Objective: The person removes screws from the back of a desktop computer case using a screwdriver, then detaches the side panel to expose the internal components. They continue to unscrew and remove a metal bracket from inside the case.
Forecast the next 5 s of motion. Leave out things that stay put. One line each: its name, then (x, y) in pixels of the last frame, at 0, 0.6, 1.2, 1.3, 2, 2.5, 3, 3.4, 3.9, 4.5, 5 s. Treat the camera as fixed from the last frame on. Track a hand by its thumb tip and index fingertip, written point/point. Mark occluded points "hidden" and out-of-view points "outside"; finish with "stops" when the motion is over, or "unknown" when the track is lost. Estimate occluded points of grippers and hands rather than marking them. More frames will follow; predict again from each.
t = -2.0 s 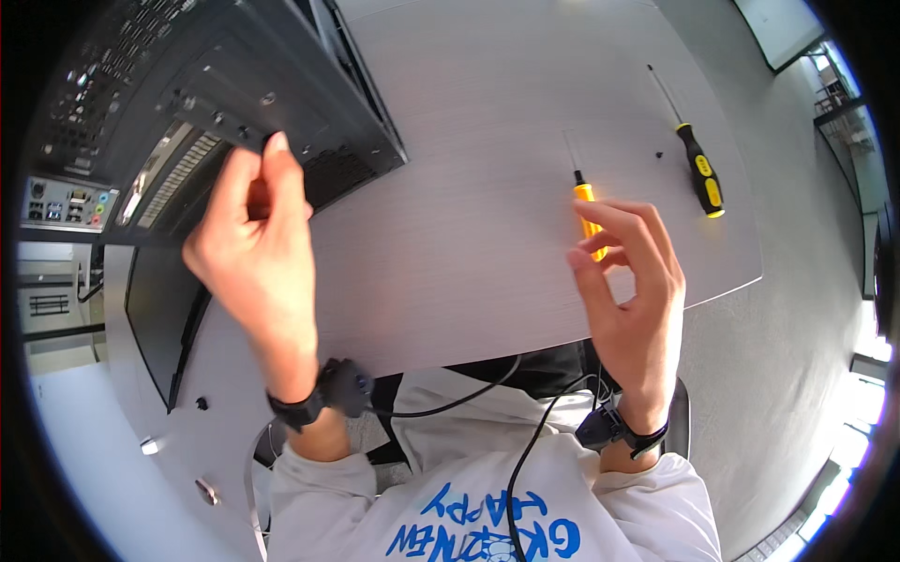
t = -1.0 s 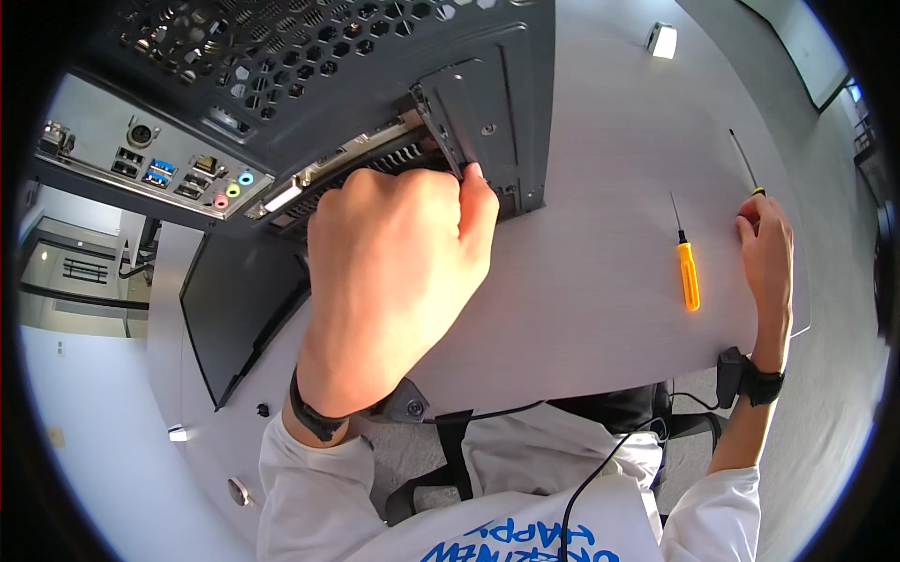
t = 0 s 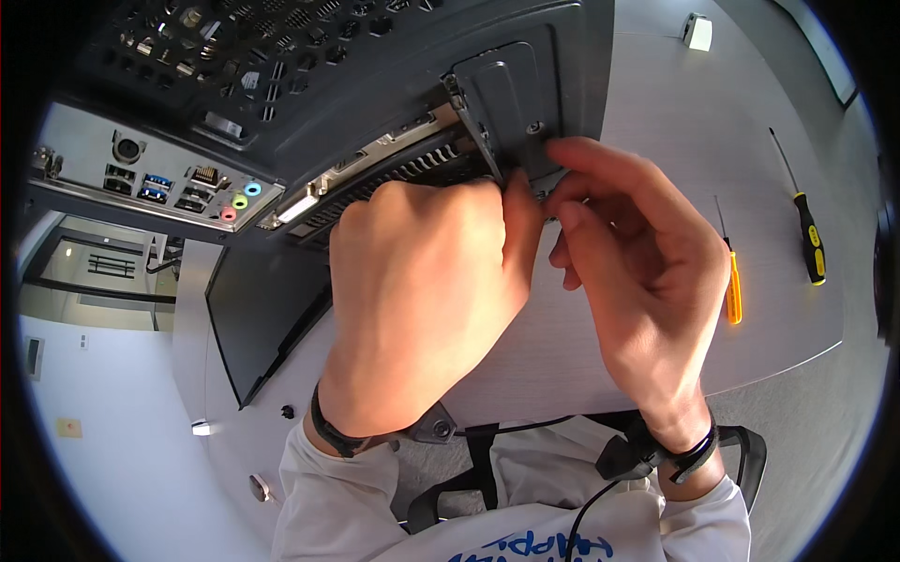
small black screw: hidden hidden (588, 172) (583, 167) (545, 144) (536, 135) (540, 135) (543, 136) (525, 125) (527, 136) (529, 126)
dark metal slot cover bracket: (503, 115) (478, 130) (479, 126) (485, 125) (517, 120) (533, 115) (543, 112) (544, 110) (553, 98) (558, 97) (560, 95)
left hand: (507, 185)/(475, 228) (505, 176)/(464, 230) (492, 178)/(467, 220) (488, 180)/(469, 221) (482, 184)/(462, 246) (492, 184)/(466, 244) (497, 189)/(467, 246) (497, 187)/(470, 241) (506, 191)/(474, 246) (505, 186)/(471, 238) (513, 187)/(475, 234)
right hand: (583, 217)/(554, 152) (587, 219)/(554, 157) (572, 204)/(582, 174) (572, 201)/(579, 164) (572, 177)/(577, 144) (565, 167)/(578, 137) (575, 164)/(590, 135) (580, 157)/(590, 129) (573, 144)/(563, 122) (571, 147)/(568, 123) (571, 140)/(566, 117)

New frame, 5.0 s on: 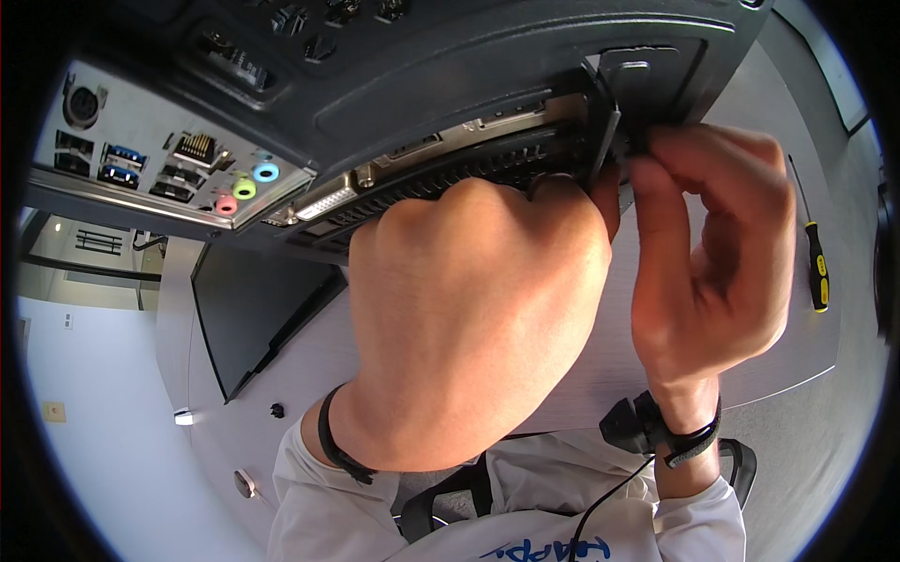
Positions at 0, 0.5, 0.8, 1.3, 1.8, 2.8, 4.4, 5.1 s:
small black screw: (637, 145) (635, 145) (653, 154) (683, 171) (674, 168) (651, 155) (631, 148) hidden
dark metal slot cover bracket: (630, 105) (628, 100) (627, 102) (596, 111) (590, 111) (607, 108) (616, 103) (620, 104)
left hand: (565, 197)/(521, 246) (563, 201)/(522, 242) (554, 202)/(515, 248) (560, 185)/(522, 227) (559, 181)/(516, 232) (562, 185)/(520, 240) (558, 199)/(516, 254) (552, 199)/(517, 246)
right hand: (638, 156)/(653, 136) (643, 150)/(653, 130) (642, 155)/(643, 139) (702, 190)/(699, 144) (672, 181)/(699, 142) (658, 176)/(674, 124) (637, 157)/(657, 140) (627, 147)/(644, 150)

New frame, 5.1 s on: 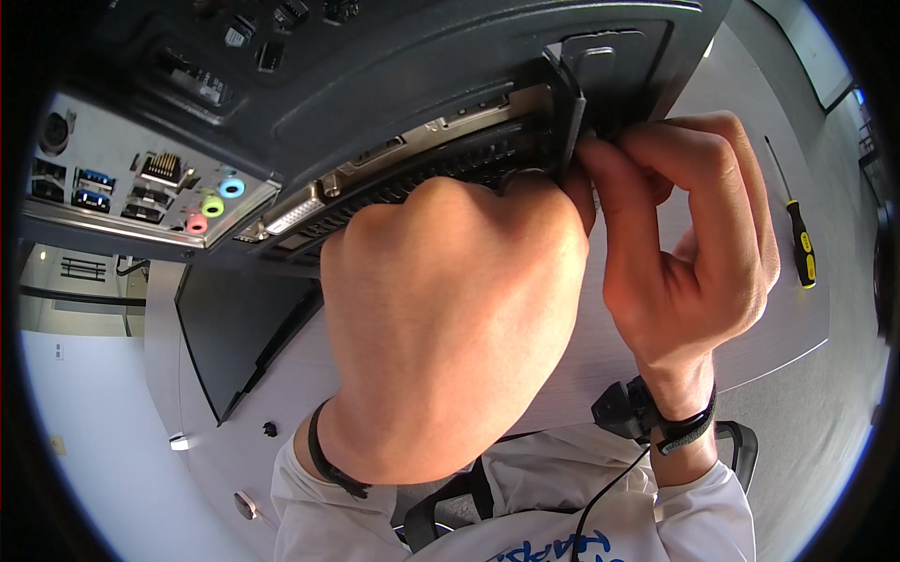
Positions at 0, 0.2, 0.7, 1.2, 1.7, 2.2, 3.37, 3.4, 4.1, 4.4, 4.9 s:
dark metal slot cover bracket: (592, 96) (591, 95) (589, 95) (588, 97) (591, 97) (590, 98) (580, 99) stops
right hand: (601, 139)/(619, 140) (605, 137)/(621, 141) (606, 130)/(624, 146) (596, 145)/(628, 142) (606, 143)/(637, 131) (603, 144)/(628, 132) (591, 140)/(619, 135) (591, 142)/(618, 138) (607, 166)/(633, 140) (614, 155)/(633, 134) (609, 147)/(627, 131)

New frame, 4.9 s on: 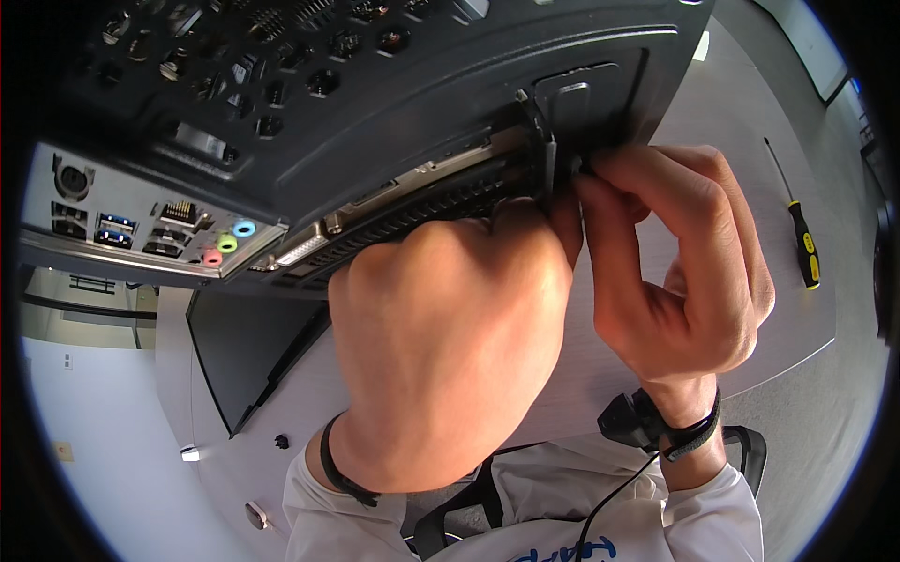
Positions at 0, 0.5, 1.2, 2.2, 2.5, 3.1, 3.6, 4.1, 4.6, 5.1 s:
dark metal slot cover bracket: (568, 122) (575, 118) (583, 133) (605, 113) (561, 118) (536, 121) (539, 124) (539, 120) (537, 122) (523, 132)
left hand: (525, 222)/(493, 273) (520, 221)/(489, 269) (536, 254)/(526, 274) (556, 234)/(548, 238) (517, 237)/(504, 259) (491, 242)/(480, 265) (505, 233)/(482, 256) (509, 225)/(480, 258) (516, 213)/(475, 259) (505, 213)/(470, 257)
right hand: (600, 168)/(613, 154) (599, 166)/(610, 156) (610, 172)/(609, 164) (606, 185)/(609, 150) (558, 175)/(590, 202) (553, 168)/(570, 179) (579, 189)/(566, 175) (574, 176)/(559, 169) (569, 167)/(563, 169) (571, 190)/(599, 173)

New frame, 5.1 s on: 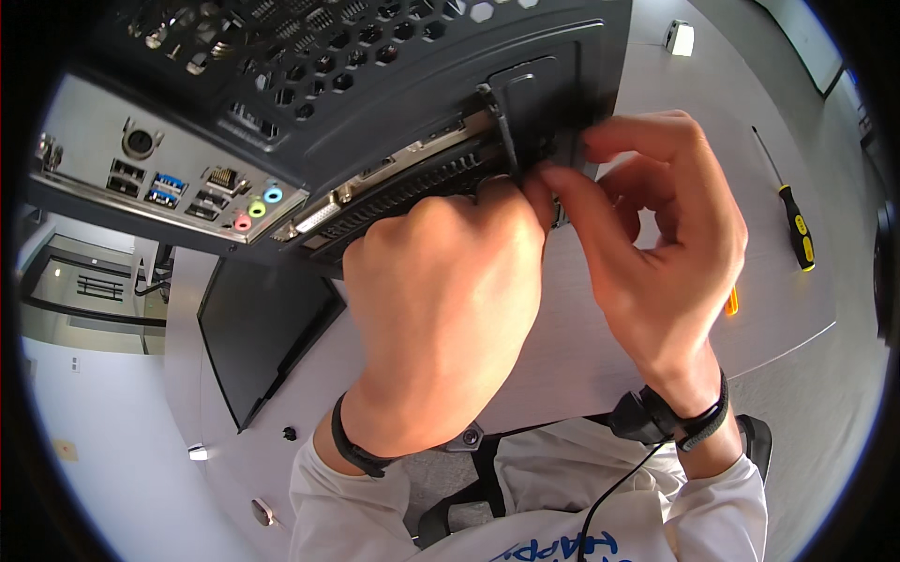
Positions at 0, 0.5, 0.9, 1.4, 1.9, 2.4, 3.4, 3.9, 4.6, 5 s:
small black screw: hidden hidden hidden (554, 153) (566, 148) (587, 176) (622, 226) (569, 228) (578, 202) (577, 202)
dark metal slot cover bracket: (527, 119) (483, 137) (487, 132) (522, 124) (545, 117) (539, 113) (478, 133) (460, 152) (474, 161) (473, 159)
left hand: (514, 192)/(482, 233) (487, 197)/(470, 244) (487, 199)/(474, 246) (497, 224)/(485, 248) (506, 216)/(486, 248) (518, 189)/(483, 249) (514, 183)/(476, 248) (500, 192)/(468, 252) (503, 191)/(483, 235) (502, 190)/(484, 243)
right hand: (572, 168)/(595, 150) (556, 191)/(588, 174) (557, 166)/(571, 158) (578, 163)/(578, 147) (591, 162)/(586, 140) (587, 152)/(582, 142) (634, 228)/(631, 209) (584, 246)/(559, 177) (580, 219)/(567, 164) (580, 218)/(567, 164)

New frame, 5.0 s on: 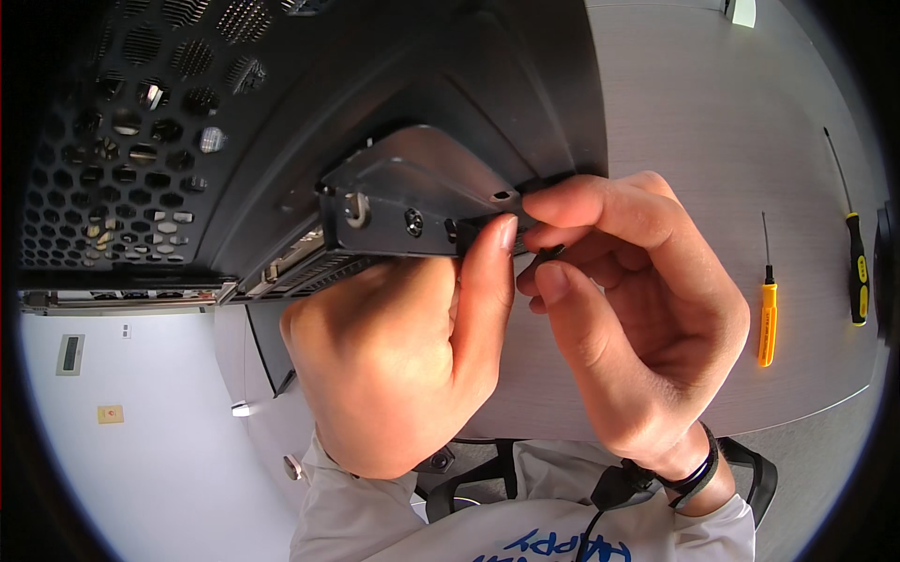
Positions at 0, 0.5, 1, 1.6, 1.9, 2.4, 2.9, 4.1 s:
small black screw: (550, 253) (549, 253) (557, 269) (520, 286) (533, 288) (540, 288) (545, 302) (600, 268)
dark metal slot cover bracket: (423, 194) (414, 199) (403, 181) (405, 175) (402, 175) (387, 160) (394, 153) (433, 133)
left hand: (469, 223)/(450, 281) (466, 223)/(449, 281) (468, 217)/(436, 286) (473, 212)/(444, 277) (466, 217)/(434, 291) (469, 210)/(436, 286) (476, 212)/(437, 275) (483, 194)/(447, 251)
right hand: (555, 270)/(539, 201) (559, 278)/(539, 201) (575, 295)/(545, 226) (532, 297)/(501, 234) (542, 298)/(514, 236) (553, 296)/(522, 219) (557, 313)/(522, 213) (628, 256)/(611, 234)

